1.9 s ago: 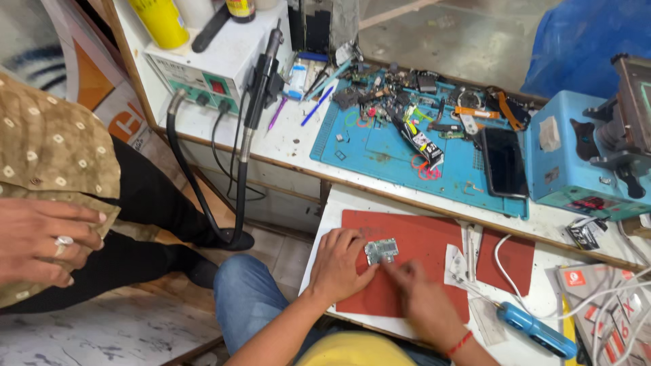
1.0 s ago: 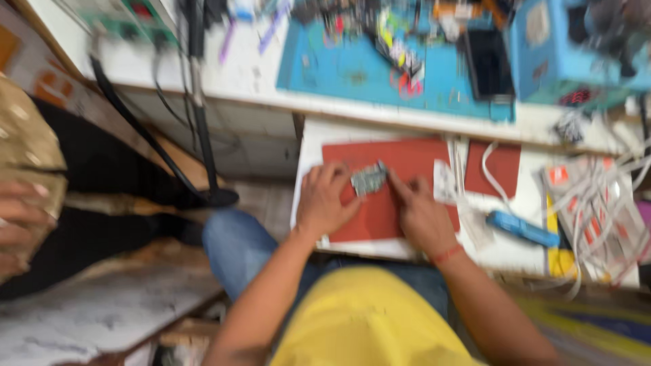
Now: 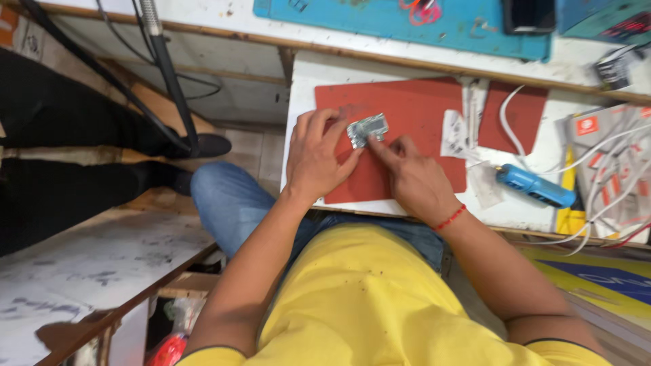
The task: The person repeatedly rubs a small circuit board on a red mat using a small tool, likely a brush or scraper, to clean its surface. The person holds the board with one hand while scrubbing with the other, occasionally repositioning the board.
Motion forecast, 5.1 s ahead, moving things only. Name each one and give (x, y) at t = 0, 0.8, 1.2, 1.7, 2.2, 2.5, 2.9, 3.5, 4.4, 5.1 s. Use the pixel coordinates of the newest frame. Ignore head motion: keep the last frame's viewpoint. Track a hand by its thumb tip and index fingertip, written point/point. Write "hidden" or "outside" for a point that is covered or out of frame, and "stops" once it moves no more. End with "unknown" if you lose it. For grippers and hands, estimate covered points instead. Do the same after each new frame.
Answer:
purple toothbrush: (368, 137) (378, 130) (361, 141) (373, 132) (356, 126) (346, 119) (360, 135) (370, 127) (369, 144) (361, 148)
right hand: (401, 161)/(376, 129) (399, 158)/(373, 130) (390, 159)/(367, 131) (395, 160)/(368, 131) (392, 162)/(365, 129) (385, 165)/(357, 131) (392, 162)/(366, 131) (394, 163)/(372, 130) (393, 166)/(368, 135) (389, 172)/(364, 144)

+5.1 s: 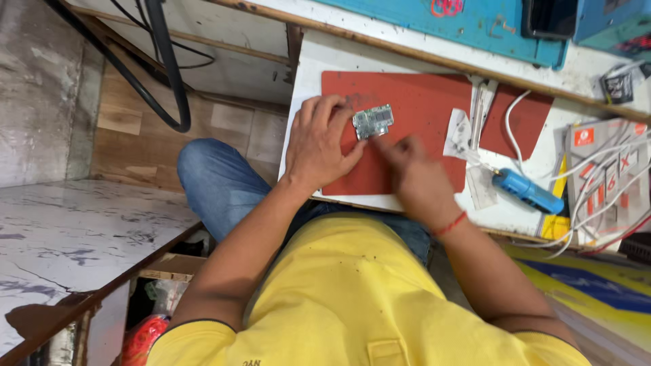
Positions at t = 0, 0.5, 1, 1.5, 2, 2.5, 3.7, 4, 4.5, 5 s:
small green circuit board: (372, 121) (372, 122) (373, 121) (373, 119) (371, 121) (370, 117) (373, 113) (373, 115) (370, 116) (370, 108)
purple toothbrush: (373, 136) (386, 124) (387, 130) (370, 131) (378, 123) (391, 103) (383, 111) (382, 118) (388, 121) (389, 107)
right hand: (399, 163)/(377, 132) (406, 152)/(389, 120) (407, 151)/(388, 115) (402, 156)/(375, 129) (404, 153)/(383, 123) (409, 147)/(398, 113) (406, 155)/(388, 118) (404, 153)/(387, 118) (410, 155)/(393, 119) (412, 153)/(396, 113)

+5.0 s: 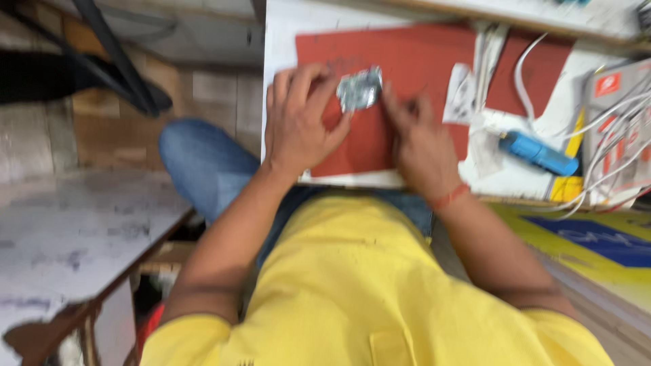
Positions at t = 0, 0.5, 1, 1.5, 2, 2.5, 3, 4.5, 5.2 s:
small green circuit board: (359, 89) (364, 106) (360, 112) (365, 116) (365, 113) (369, 108) (371, 100) (371, 97) (364, 105)
purple toothbrush: (381, 86) (375, 106) (359, 119) (363, 123) (364, 123) (362, 123) (358, 109) (359, 86) (373, 100)
left hand: (348, 122)/(338, 85) (356, 123)/(344, 81) (351, 138)/(344, 96) (351, 141)/(344, 99) (351, 136)/(343, 100) (353, 128)/(349, 83) (353, 125)/(341, 85) (358, 126)/(345, 83) (353, 130)/(339, 98)
right hand: (408, 137)/(389, 93) (401, 137)/(380, 94) (391, 151)/(367, 116) (394, 154)/(366, 119) (393, 151)/(366, 116) (392, 148)/(368, 112) (390, 137)/(363, 104) (391, 140)/(370, 103) (400, 140)/(379, 105)

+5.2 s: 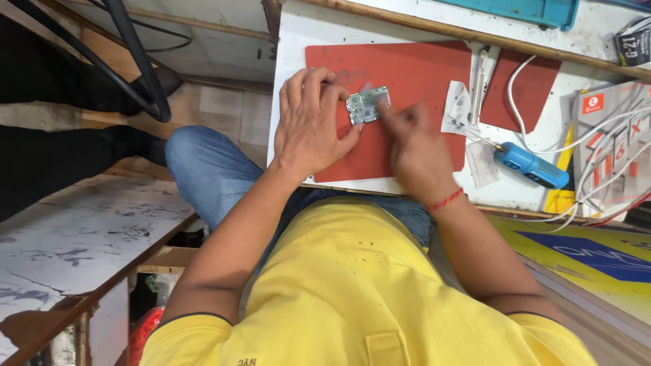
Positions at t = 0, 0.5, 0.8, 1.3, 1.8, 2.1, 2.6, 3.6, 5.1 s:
small green circuit board: (367, 106) (369, 108) (369, 107) (371, 111) (366, 114) (367, 112) (368, 106) (376, 123) (380, 117)
purple toothbrush: (375, 102) (380, 107) (381, 109) (379, 113) (384, 112) (388, 114) (388, 112) (369, 127) (375, 117)
left hand: (357, 131)/(344, 99) (359, 129)/(345, 90) (359, 131)/(343, 87) (360, 133)/(344, 91) (355, 133)/(343, 94) (356, 130)/(341, 94) (358, 124)/(344, 94) (364, 143)/(350, 103) (367, 141)/(353, 110)
right hand: (401, 140)/(382, 106) (403, 145)/(384, 111) (411, 147)/(387, 113) (400, 139)/(379, 105) (404, 140)/(389, 110) (408, 144)/(390, 107) (409, 141)/(394, 105) (400, 152)/(381, 120) (403, 148)/(386, 117)

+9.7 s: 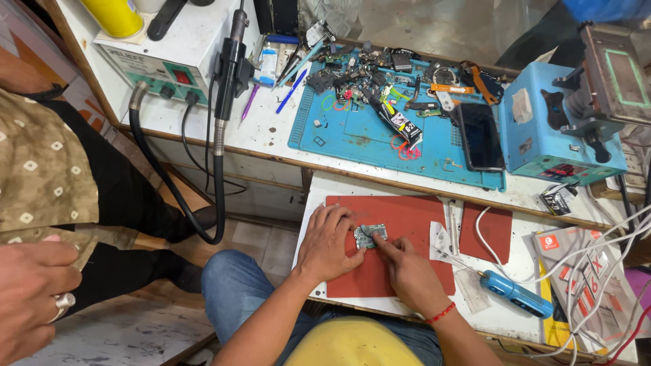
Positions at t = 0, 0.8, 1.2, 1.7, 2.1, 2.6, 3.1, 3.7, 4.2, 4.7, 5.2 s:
small green circuit board: (370, 236) (369, 230) (367, 230) (365, 226) (368, 234) (368, 229) (369, 227) (368, 226) (367, 229) (366, 222) (367, 232)
purple toothbrush: (371, 234) (375, 228) (379, 222) (376, 214) (371, 244) (361, 240) (386, 244) (366, 232) (367, 229) (400, 201) (377, 236)
left hand: (362, 250)/(352, 227) (360, 249)/(349, 223) (359, 243)/(349, 223) (359, 241)/(349, 220) (358, 245)/(352, 216) (357, 246)/(352, 217) (360, 244)/(351, 219) (361, 245)/(351, 214) (358, 245)/(349, 219) (359, 241)/(348, 220) (357, 243)/(354, 210)
right hand: (392, 256)/(378, 233) (394, 256)/(377, 231) (398, 251)/(383, 226) (394, 244)/(381, 220) (386, 262)/(367, 234) (389, 264)/(367, 238) (402, 256)/(398, 246) (387, 256)/(371, 231) (386, 255)/(370, 229) (417, 230)/(404, 206) (392, 242)/(375, 220)

